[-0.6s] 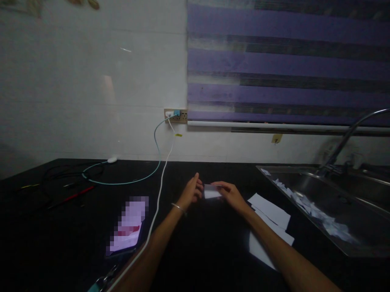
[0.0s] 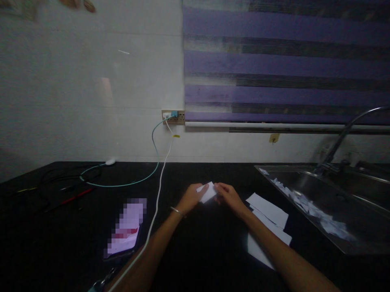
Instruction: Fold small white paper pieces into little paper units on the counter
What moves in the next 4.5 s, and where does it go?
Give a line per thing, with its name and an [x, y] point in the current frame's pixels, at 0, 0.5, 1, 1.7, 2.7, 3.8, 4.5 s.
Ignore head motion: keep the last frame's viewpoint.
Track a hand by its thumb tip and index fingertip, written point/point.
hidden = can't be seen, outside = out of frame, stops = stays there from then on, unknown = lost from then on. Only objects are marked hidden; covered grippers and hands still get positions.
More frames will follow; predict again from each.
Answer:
small white paper piece: [207, 192] [206, 192] [206, 192] [206, 204] [210, 199] [210, 192] [211, 193]
left hand: [209, 184]/[206, 195] [208, 186]/[208, 195] [207, 188]/[207, 196] [210, 190]/[206, 204] [210, 196]/[208, 208] [207, 189]/[211, 187] [209, 187]/[212, 198]
right hand: [214, 185]/[212, 191] [212, 188]/[212, 197] [212, 189]/[213, 198] [210, 199]/[214, 207] [215, 193]/[218, 201] [213, 190]/[212, 189] [215, 188]/[213, 187]

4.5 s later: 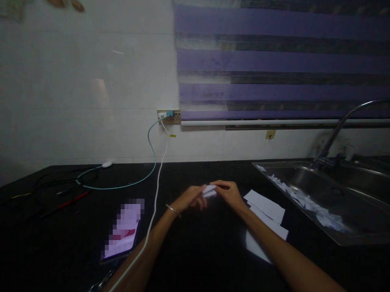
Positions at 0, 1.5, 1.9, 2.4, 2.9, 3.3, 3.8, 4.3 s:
left hand: [206, 185]/[210, 197] [208, 191]/[207, 205] [207, 192]/[207, 201] [207, 190]/[207, 195] [206, 191]/[207, 196] [207, 192]/[209, 197] stops
right hand: [213, 187]/[210, 185] [210, 191]/[210, 193] [209, 190]/[210, 188] [208, 199]/[205, 192] [209, 198]/[207, 193] [209, 199]/[207, 196] [209, 197]/[209, 196] [210, 192]/[209, 194]

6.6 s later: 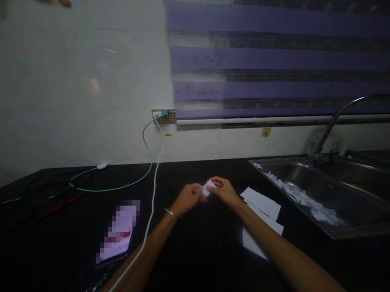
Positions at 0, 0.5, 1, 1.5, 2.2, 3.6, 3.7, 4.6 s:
right hand: [206, 188]/[208, 183] [209, 183]/[211, 181] [206, 188]/[207, 183] [210, 188]/[204, 188] [208, 184]/[208, 184] [206, 187]/[205, 187] [205, 188]/[204, 191] [204, 188]/[203, 187]

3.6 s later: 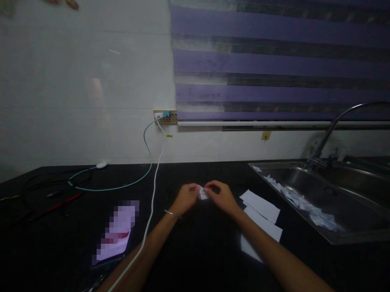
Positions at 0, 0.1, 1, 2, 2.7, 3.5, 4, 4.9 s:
small white paper piece: [202, 192] [203, 192] [202, 191] [202, 199] [203, 187] [202, 186] [200, 186] [197, 181]
right hand: [205, 189]/[204, 189] [204, 190]/[204, 193] [203, 189]/[202, 189] [205, 195]/[204, 192] [207, 187]/[207, 182] [208, 187]/[206, 185] [207, 188]/[204, 185] [201, 195]/[195, 189]

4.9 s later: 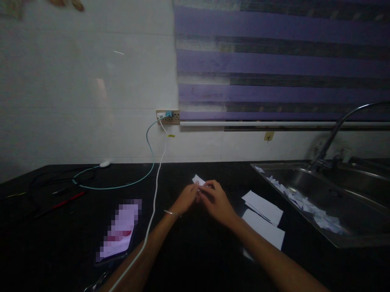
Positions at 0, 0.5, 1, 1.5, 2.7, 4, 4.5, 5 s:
small white paper piece: [199, 181] [203, 184] [204, 185] [202, 186] [202, 188] [203, 184] [203, 182] [204, 185]
left hand: [199, 182]/[201, 197] [202, 184]/[203, 193] [205, 188]/[205, 191] [204, 186]/[206, 191] [207, 190]/[205, 197] [203, 184]/[204, 190] [203, 182]/[206, 183] [204, 188]/[207, 182]
right hand: [203, 195]/[197, 189] [203, 188]/[205, 192] [207, 186]/[208, 192] [206, 188]/[204, 189] [207, 192]/[203, 193] [204, 188]/[204, 193] [210, 185]/[214, 184] [210, 185]/[212, 186]

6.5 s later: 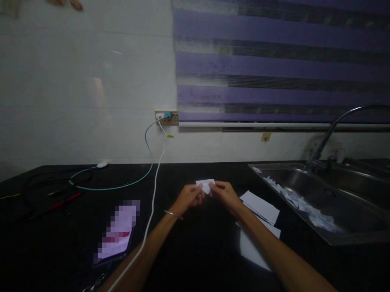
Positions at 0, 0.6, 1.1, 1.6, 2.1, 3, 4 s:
left hand: [203, 184]/[203, 197] [204, 185]/[205, 185] [203, 185]/[204, 183] [202, 183]/[202, 185] [201, 183]/[201, 181] [199, 179]/[205, 196] [202, 187]/[200, 188]

